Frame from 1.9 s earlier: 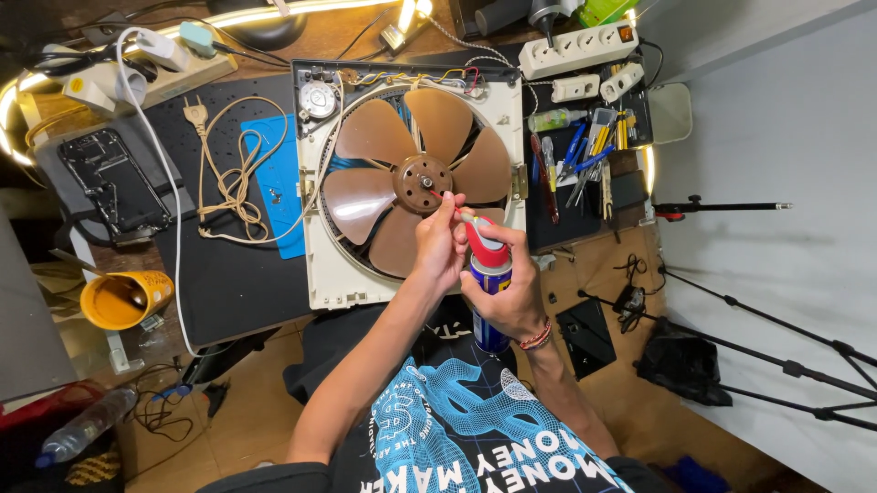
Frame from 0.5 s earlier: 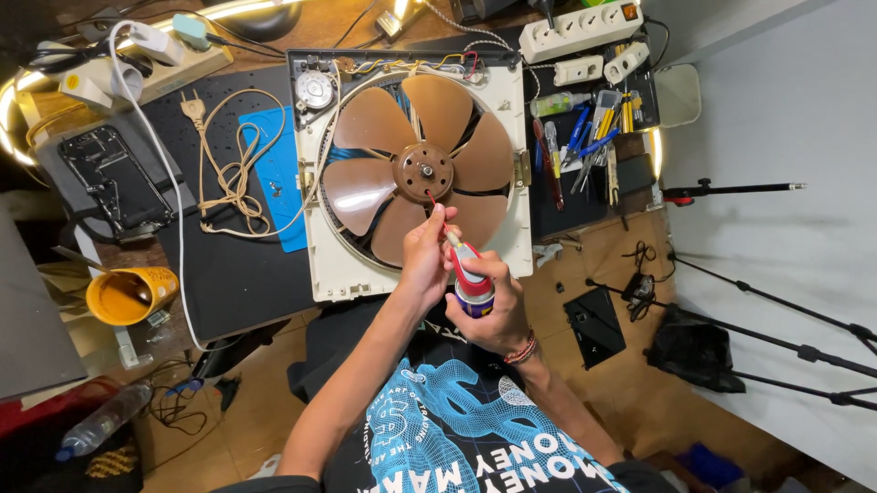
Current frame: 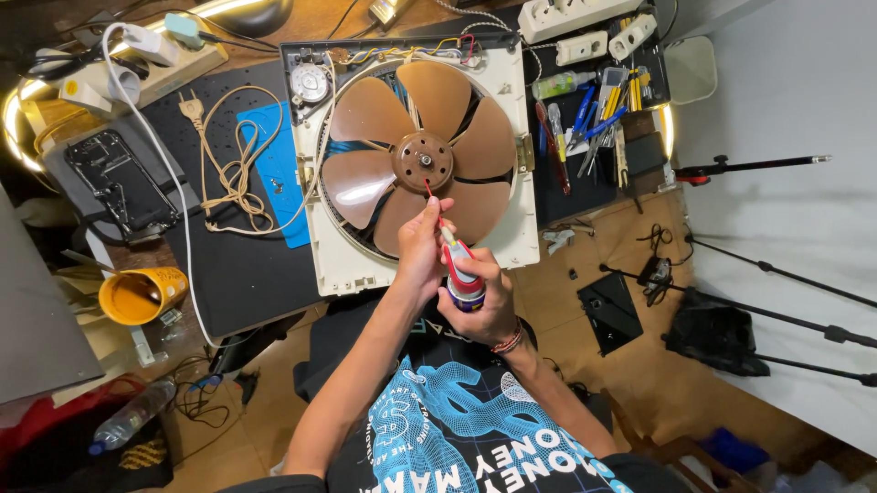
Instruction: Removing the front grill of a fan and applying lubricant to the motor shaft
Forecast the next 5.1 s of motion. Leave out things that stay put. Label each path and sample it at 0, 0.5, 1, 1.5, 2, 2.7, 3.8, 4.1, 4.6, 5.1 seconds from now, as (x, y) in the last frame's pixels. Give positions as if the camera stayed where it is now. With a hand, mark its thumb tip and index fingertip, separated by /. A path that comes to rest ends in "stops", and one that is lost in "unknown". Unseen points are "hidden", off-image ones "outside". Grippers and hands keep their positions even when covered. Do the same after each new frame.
blue spray lubricant can with red cap and straw: (465, 283) (458, 290) (440, 292) (454, 297) (490, 275) (547, 242) (554, 225) (554, 225) (562, 224) (566, 224)
left hand: (435, 199)/(451, 203) (435, 206)/(450, 210) (435, 207)/(448, 209) (450, 209)/(462, 213) (464, 195)/(477, 197) (489, 193)/(488, 186) (496, 185)/(490, 180) (495, 185)/(491, 178) (498, 186)/(497, 180) (504, 185)/(502, 180)
right hand: (442, 288)/(458, 263) (435, 294)/(450, 270) (419, 289)/(437, 281) (429, 293)/(452, 288) (466, 279)/(479, 261) (535, 251)/(541, 227) (544, 239)/(554, 217) (545, 239)/(548, 215) (553, 241)/(552, 215) (556, 239)/(558, 215)

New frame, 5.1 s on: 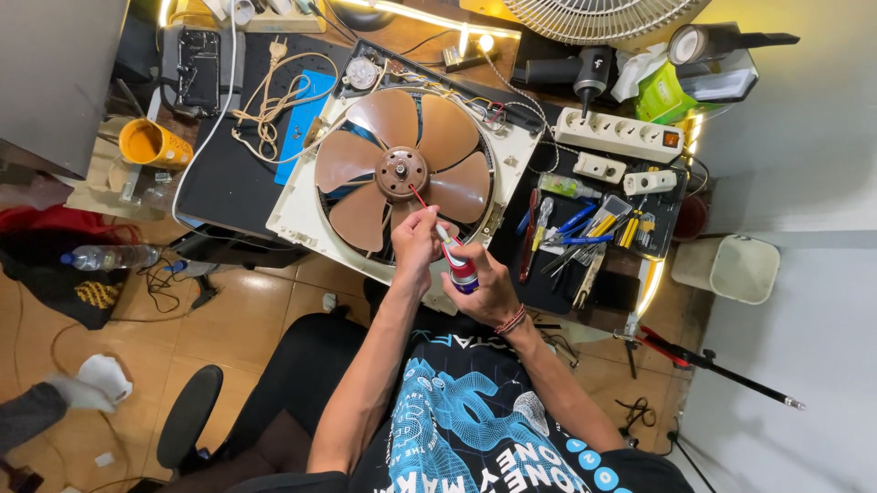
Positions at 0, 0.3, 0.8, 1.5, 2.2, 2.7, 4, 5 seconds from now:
blue spray lubricant can with red cap and straw: (463, 273) (467, 276) (473, 272) (435, 282) (346, 281) (325, 285) (324, 272) (296, 267)
left hand: (433, 211)/(439, 210) (437, 211)/(441, 210) (435, 203)/(447, 206) (408, 210)/(416, 210) (375, 209)/(382, 215) (369, 211)/(377, 216) (369, 206)/(378, 209) (346, 196)/(358, 200)
right hand: (443, 277)/(450, 254) (447, 278)/(457, 255) (452, 276)/(462, 251) (413, 284)/(424, 256) (324, 269)/(352, 253) (303, 262)/(334, 249) (302, 260)/(328, 248) (275, 257)/(301, 244)

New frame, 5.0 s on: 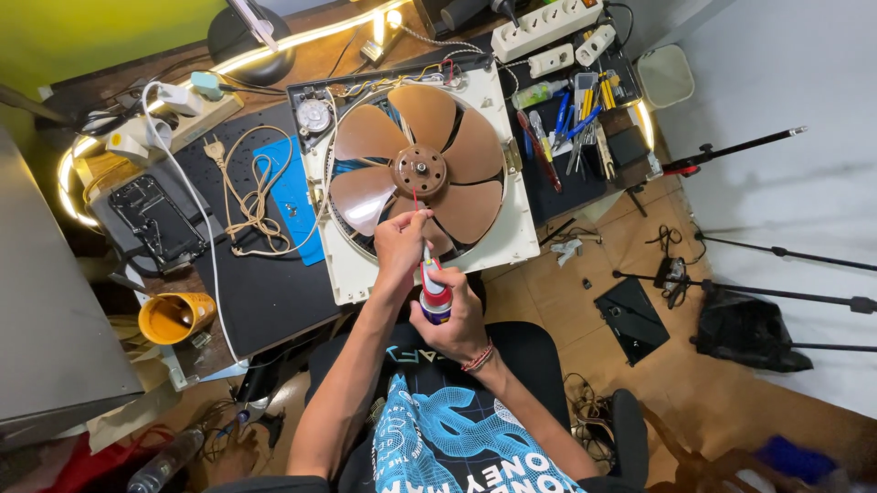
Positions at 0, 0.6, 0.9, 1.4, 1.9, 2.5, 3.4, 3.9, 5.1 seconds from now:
blue spray lubricant can with red cap and straw: (436, 300) (408, 287) (417, 287) (433, 298) (441, 293) (440, 292) (442, 292) (443, 293) (498, 255)
left hand: (425, 213)/(432, 211) (411, 197)/(420, 196) (411, 199)/(420, 195) (427, 199)/(435, 203) (430, 197)/(437, 201) (427, 197)/(434, 200) (430, 198)/(437, 201) (429, 197)/(436, 200) (458, 169)/(467, 166)
right hand: (413, 305)/(431, 276) (386, 299)/(405, 268) (395, 288)/(413, 255) (402, 290)/(431, 256) (416, 282)/(439, 258) (416, 280)/(439, 255) (418, 283)/(438, 255) (418, 285)/(441, 255) (474, 241)/(513, 216)

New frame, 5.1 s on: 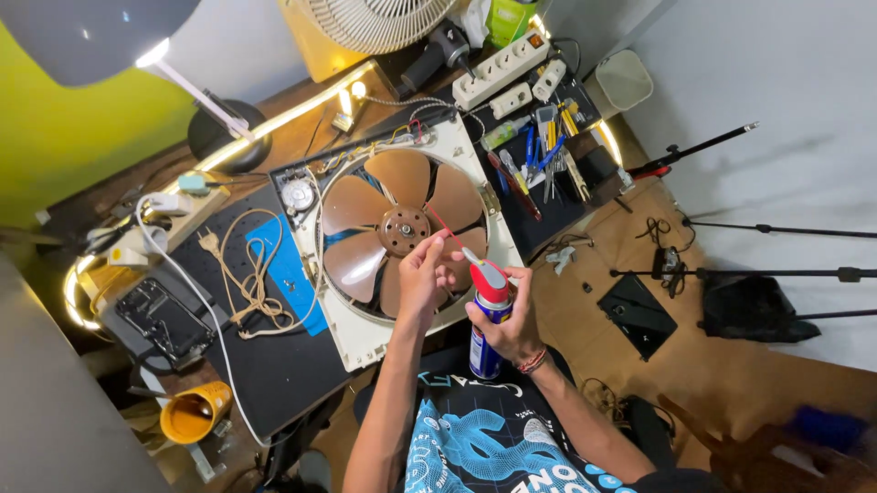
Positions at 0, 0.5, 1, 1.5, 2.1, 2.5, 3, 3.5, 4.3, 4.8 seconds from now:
blue spray lubricant can with red cap and straw: (489, 315) (554, 212) (580, 180) (552, 205) outside outside outside outside hidden hidden
left hand: (439, 238)/(447, 231) (503, 139)/(509, 149) (527, 142)/(528, 152) (508, 189)/(516, 209) (511, 197)/(513, 205) (504, 196)/(506, 203) (497, 205)/(503, 208) (476, 212)/(477, 213) (339, 322)/(332, 316) (363, 336)/(353, 323)
right hand: (465, 305)/(498, 274) (526, 229)/(555, 189) (564, 199)/(573, 165) (539, 220)/(545, 188) outside outside outside (510, 216)/(505, 204) (437, 294)/(439, 284) (438, 294)/(440, 284)

